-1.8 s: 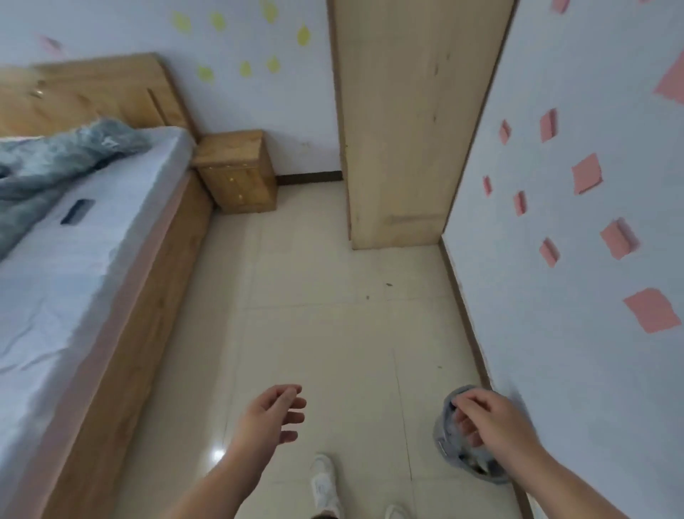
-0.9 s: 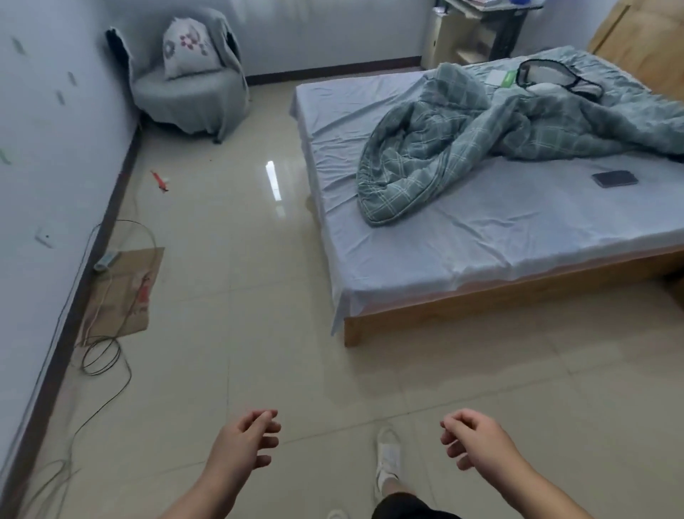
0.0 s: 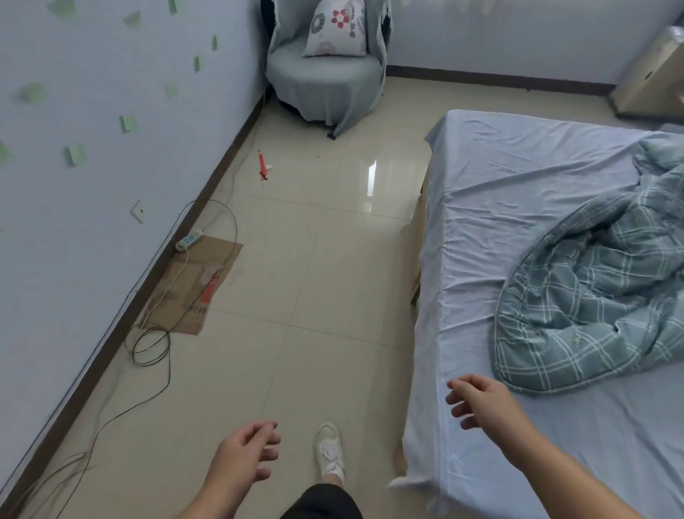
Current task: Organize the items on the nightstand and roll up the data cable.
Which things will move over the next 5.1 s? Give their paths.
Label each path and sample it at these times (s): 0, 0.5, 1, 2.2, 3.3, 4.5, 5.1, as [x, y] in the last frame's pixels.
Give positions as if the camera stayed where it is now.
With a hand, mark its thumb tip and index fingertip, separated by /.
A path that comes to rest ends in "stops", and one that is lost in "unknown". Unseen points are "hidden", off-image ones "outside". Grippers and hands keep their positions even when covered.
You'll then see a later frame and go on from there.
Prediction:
left hand: [269, 431]/[277, 433] [318, 206]/[325, 210] [308, 150]/[313, 152] [384, 30]/[387, 31] [536, 2]/[537, 4] outside outside
right hand: [454, 385]/[449, 395] [437, 287]/[435, 293] [410, 124]/[407, 128] [460, 11]/[456, 15] [586, 22]/[580, 24] outside outside

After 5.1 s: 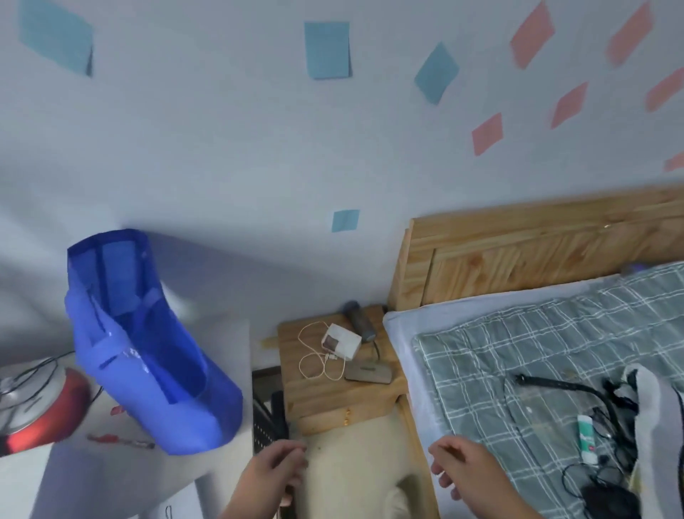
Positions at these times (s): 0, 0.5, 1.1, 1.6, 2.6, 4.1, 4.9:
dark translucent water bottle: [360, 321] [360, 321] [360, 321] [358, 318] [372, 306] [379, 299] [379, 299]
white tissue pack: [341, 341] [341, 341] [341, 341] [343, 339] [342, 334] [358, 315] [358, 315]
gray-brown glasses case: [368, 371] [368, 371] [368, 371] [368, 371] [368, 371] [368, 371] [349, 339]
white USB data cable: [317, 355] [317, 355] [317, 355] [317, 355] [317, 355] [312, 344] [311, 382]
left hand: [301, 456]/[307, 456] [328, 359]/[334, 355] [344, 346]/[347, 340] [341, 353]/[350, 329] [343, 345]/[336, 318] [347, 330]/[349, 327] [286, 366]/[290, 365]
right hand: [432, 455]/[432, 465] [407, 340]/[404, 343] [372, 343]/[373, 335] [358, 332]/[368, 321] [367, 309]/[374, 292] [370, 321]/[369, 321] [341, 348]/[354, 332]

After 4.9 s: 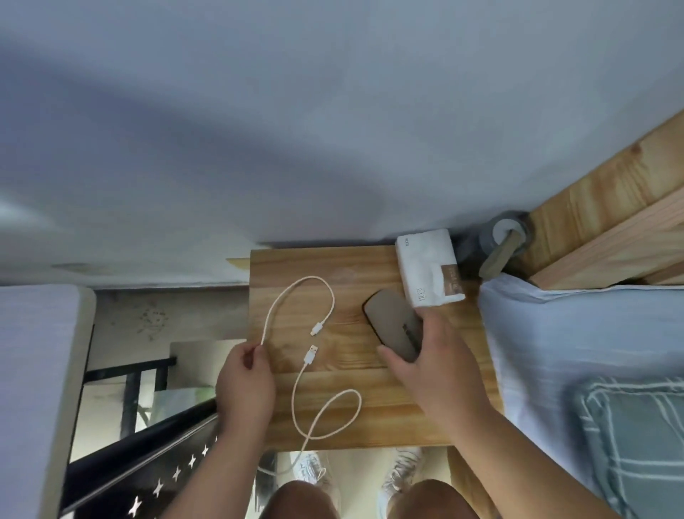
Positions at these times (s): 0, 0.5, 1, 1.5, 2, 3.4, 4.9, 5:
gray-brown glasses case: [398, 326] [360, 266] [393, 295] stops
white USB data cable: [305, 375] [317, 368] [317, 382] outside hidden hidden hidden hidden
left hand: [255, 348]/[264, 348] [268, 359]/[275, 357] [291, 352]/[306, 352] [248, 341]/[298, 342] unknown
right hand: [378, 349]/[412, 310] [343, 285]/[381, 250] [343, 314]/[347, 301] outside outside unknown

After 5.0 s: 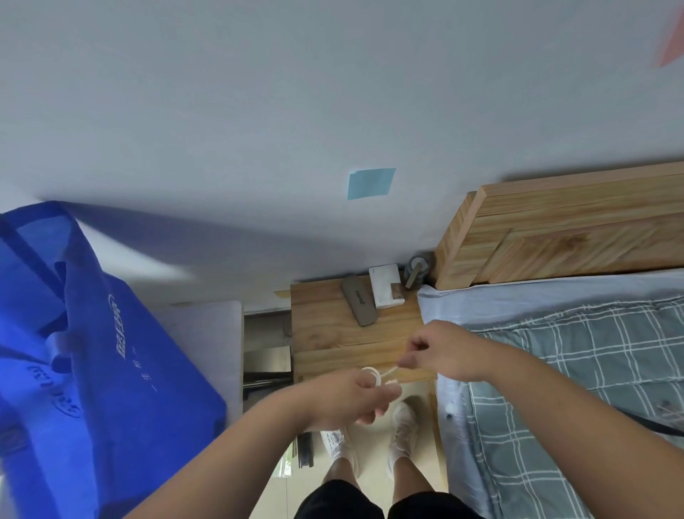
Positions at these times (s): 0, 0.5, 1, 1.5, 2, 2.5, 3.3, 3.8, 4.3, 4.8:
white USB data cable: [376, 376] [355, 333] [376, 349] [367, 355] [384, 330] [380, 341] [375, 346] [366, 353] [369, 345] [369, 354]
left hand: [402, 380]/[381, 415] [343, 297]/[359, 312] [366, 309]/[340, 338] [372, 307]/[369, 355] [381, 312]/[367, 366] [371, 293]/[361, 345] [366, 293]/[359, 330] [363, 302]/[364, 338] [344, 310]/[376, 323] [350, 311]/[369, 316]
right hand: [392, 363]/[415, 365] [371, 361]/[372, 388] [386, 327]/[387, 328] [378, 335]/[367, 341] [384, 330]/[376, 327] [385, 323]/[374, 317] [381, 328]/[375, 339] [366, 351]/[357, 351] [378, 352]/[376, 327] [373, 349]/[372, 335]

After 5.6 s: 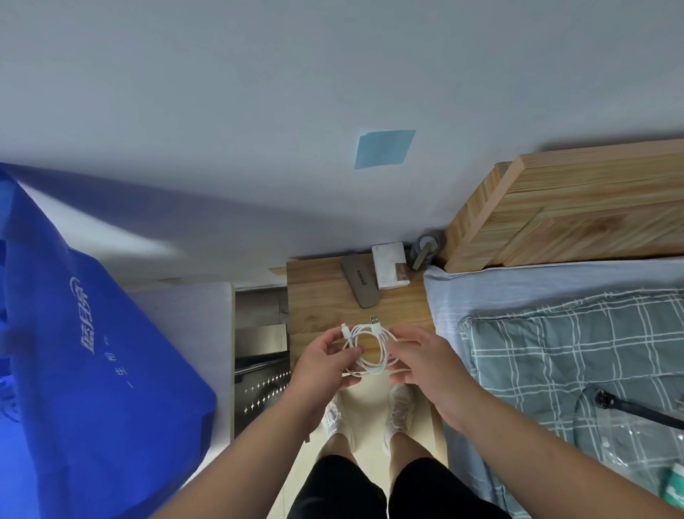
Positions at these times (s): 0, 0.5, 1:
white USB data cable: [368, 348] [340, 309] [337, 296]
left hand: [359, 351]/[354, 331] [332, 314]/[332, 307] [333, 293]/[319, 283]
right hand: [385, 341]/[383, 330] [361, 317]/[359, 311] [384, 338]/[381, 336]

